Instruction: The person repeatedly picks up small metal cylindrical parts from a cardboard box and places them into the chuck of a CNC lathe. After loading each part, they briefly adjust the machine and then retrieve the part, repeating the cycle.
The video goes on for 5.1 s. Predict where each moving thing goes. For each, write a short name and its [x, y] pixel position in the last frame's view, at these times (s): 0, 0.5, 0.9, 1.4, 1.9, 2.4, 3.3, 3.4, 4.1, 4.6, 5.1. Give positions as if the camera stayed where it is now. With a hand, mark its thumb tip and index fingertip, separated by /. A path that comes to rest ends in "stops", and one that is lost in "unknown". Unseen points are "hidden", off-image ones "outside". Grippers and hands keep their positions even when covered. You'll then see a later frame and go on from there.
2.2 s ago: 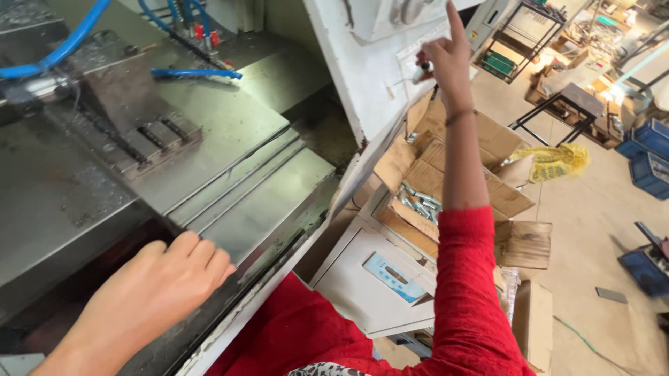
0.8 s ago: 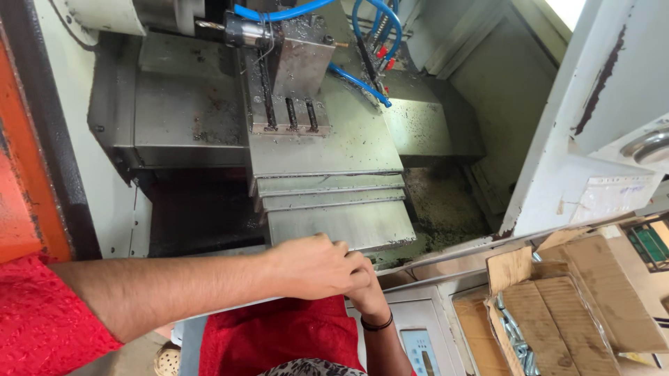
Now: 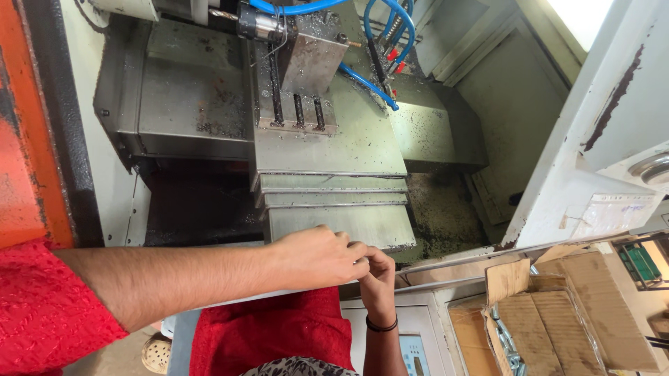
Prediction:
small silver metal sleeve: hidden hidden [374, 260] [367, 257] [367, 256] [373, 213] outside outside outside outside hidden
small silver metal sleeve: hidden hidden hidden hidden hidden hidden hidden outside [234, 7] [229, 10] [226, 11]
left hand: [343, 269]/[345, 260] [342, 270]/[361, 259] [344, 265]/[352, 258] [330, 261]/[333, 254] [339, 259]/[333, 246] [301, 233]/[294, 230] [331, 193]/[327, 190] [333, 193]/[329, 190] [335, 197]/[329, 194] [331, 197]/[327, 193] [329, 197]/[326, 194]
right hand: [358, 268]/[354, 255] [366, 266]/[362, 252] [364, 266]/[363, 249] [361, 266]/[362, 249] [361, 264]/[364, 247] [374, 224]/[371, 207] outside outside outside outside outside

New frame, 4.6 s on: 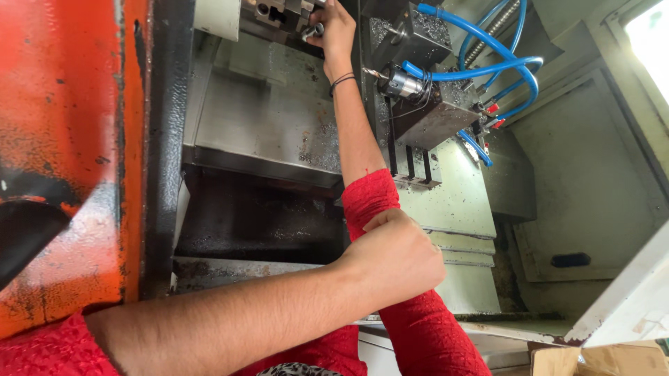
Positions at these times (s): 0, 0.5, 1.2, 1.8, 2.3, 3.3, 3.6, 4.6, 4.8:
small silver metal sleeve: [319, 3] hidden hidden hidden [468, 58] stops
small silver metal sleeve: [311, 31] [310, 32] [311, 40] [312, 40] [369, 171] outside [662, 350] hidden hidden
left hand: [397, 263]/[394, 258] [395, 263]/[392, 258] [393, 268]/[390, 265] [398, 269]/[394, 270] [402, 238]/[398, 234] [351, 300]/[346, 285] [350, 295]/[341, 283] [405, 347]/[413, 336] [398, 351]/[412, 340]
right hand: outside [322, 4]/[317, 5] [321, 9]/[316, 16] [322, 8]/[318, 4] [365, 187]/[361, 151] outside outside [371, 335]/[375, 312] [368, 332]/[375, 312]

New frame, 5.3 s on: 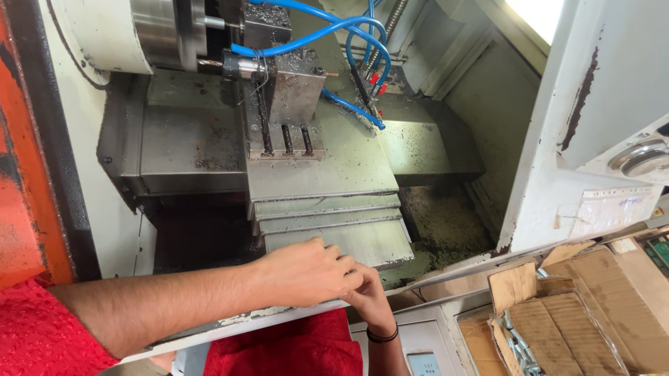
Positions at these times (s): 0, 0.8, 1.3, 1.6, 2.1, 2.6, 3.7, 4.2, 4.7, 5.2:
small silver metal sleeve: [214, 22] [214, 22] [214, 22] [214, 22] [214, 22] [214, 22] [215, 6] [201, 45] [211, 44] [209, 54]
small silver metal sleeve: hidden hidden hidden hidden hidden hidden outside [213, 12] [213, 9] [207, 12]
left hand: [330, 286]/[348, 273] [330, 287]/[338, 280] [329, 289]/[336, 282] [330, 290]/[334, 283] [324, 292]/[329, 284] [328, 283]/[336, 272] [388, 278]/[434, 247] [364, 249]/[363, 237] [348, 248]/[342, 242] [346, 248]/[336, 243]
right hand: [336, 291]/[334, 277] [335, 292]/[333, 277] [333, 293]/[331, 280] [332, 295]/[331, 281] [329, 296]/[328, 282] [342, 280]/[340, 268] outside [232, 18]/[230, 13] [230, 11]/[227, 4] [225, 8]/[223, 26]

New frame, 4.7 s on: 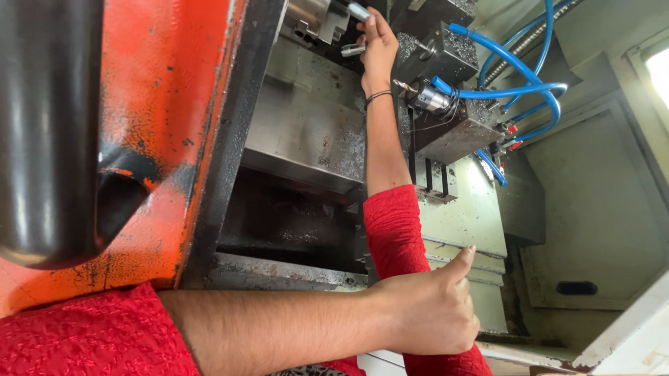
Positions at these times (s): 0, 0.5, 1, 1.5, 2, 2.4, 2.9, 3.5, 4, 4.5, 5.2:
small silver metal sleeve: [352, 50] [347, 58] [346, 49] [340, 56] [341, 64] [462, 163] outside outside hidden hidden hidden
small silver metal sleeve: [359, 12] [352, 13] [350, 13] [349, 12] [346, 14] [377, 51] hidden hidden hidden hidden hidden
left hand: [451, 324]/[443, 313] [448, 322]/[436, 311] [445, 321]/[435, 310] [445, 319]/[437, 306] [448, 327]/[444, 310] [421, 303]/[430, 300] [416, 356]/[465, 338] outside/[500, 371] outside/[462, 356] outside/[482, 363] outside
right hand: [370, 18]/[367, 9] [366, 13]/[352, 27] [356, 10]/[355, 11] [349, 16]/[356, 4] [349, 21]/[359, 4] [369, 159]/[368, 156] outside outside/[650, 371] outside outside outside

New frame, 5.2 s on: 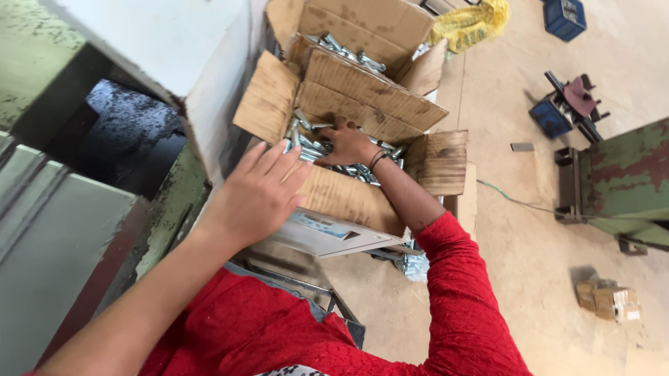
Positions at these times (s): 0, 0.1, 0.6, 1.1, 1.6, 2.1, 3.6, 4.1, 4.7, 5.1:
handful of silver metal sleeves: hidden hidden [332, 162] [331, 163] [321, 163] [322, 162] [327, 143] [326, 136] [314, 136] [324, 137]
left hand: [302, 199]/[306, 164] [322, 181]/[327, 157] [321, 180]/[323, 149] [325, 178]/[324, 151] [316, 183]/[318, 149] [320, 176]/[321, 151] [323, 156]/[325, 139] [312, 119]/[313, 121] [278, 112]/[301, 122] [304, 117]/[320, 126]
right hand: [320, 165]/[322, 135] [325, 163]/[323, 132] [333, 184]/[331, 146] [331, 191]/[331, 150] [321, 186]/[330, 151] [321, 187]/[327, 151] [329, 154]/[329, 138] [337, 137]/[340, 118] [332, 141]/[335, 124] [330, 140]/[334, 120]

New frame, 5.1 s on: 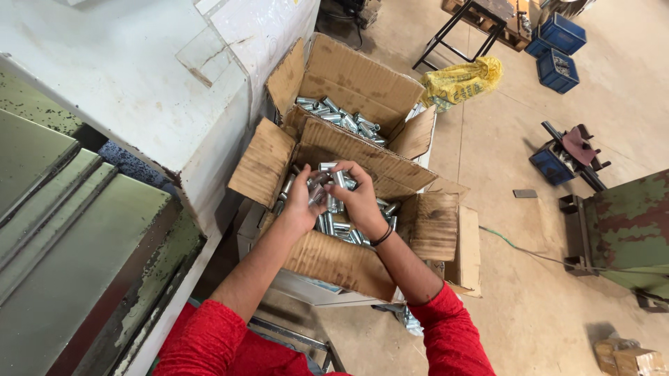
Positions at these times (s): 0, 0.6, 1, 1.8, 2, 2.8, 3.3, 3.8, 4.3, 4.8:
small silver metal sleeve: hidden hidden hidden [350, 170] [352, 170] outside outside outside outside outside
handful of silver metal sleeves: [324, 185] [309, 189] [311, 191] [324, 197] [295, 218] outside outside outside outside outside
left hand: [306, 165]/[321, 173] [294, 161]/[322, 167] [286, 159]/[328, 168] [333, 177]/[327, 170] [301, 196]/[295, 188] outside outside outside outside outside
right hand: [328, 189]/[333, 171] [312, 192]/[307, 176] [313, 192]/[315, 179] [368, 172]/[366, 165] [366, 168]/[364, 166] outside outside outside outside outside

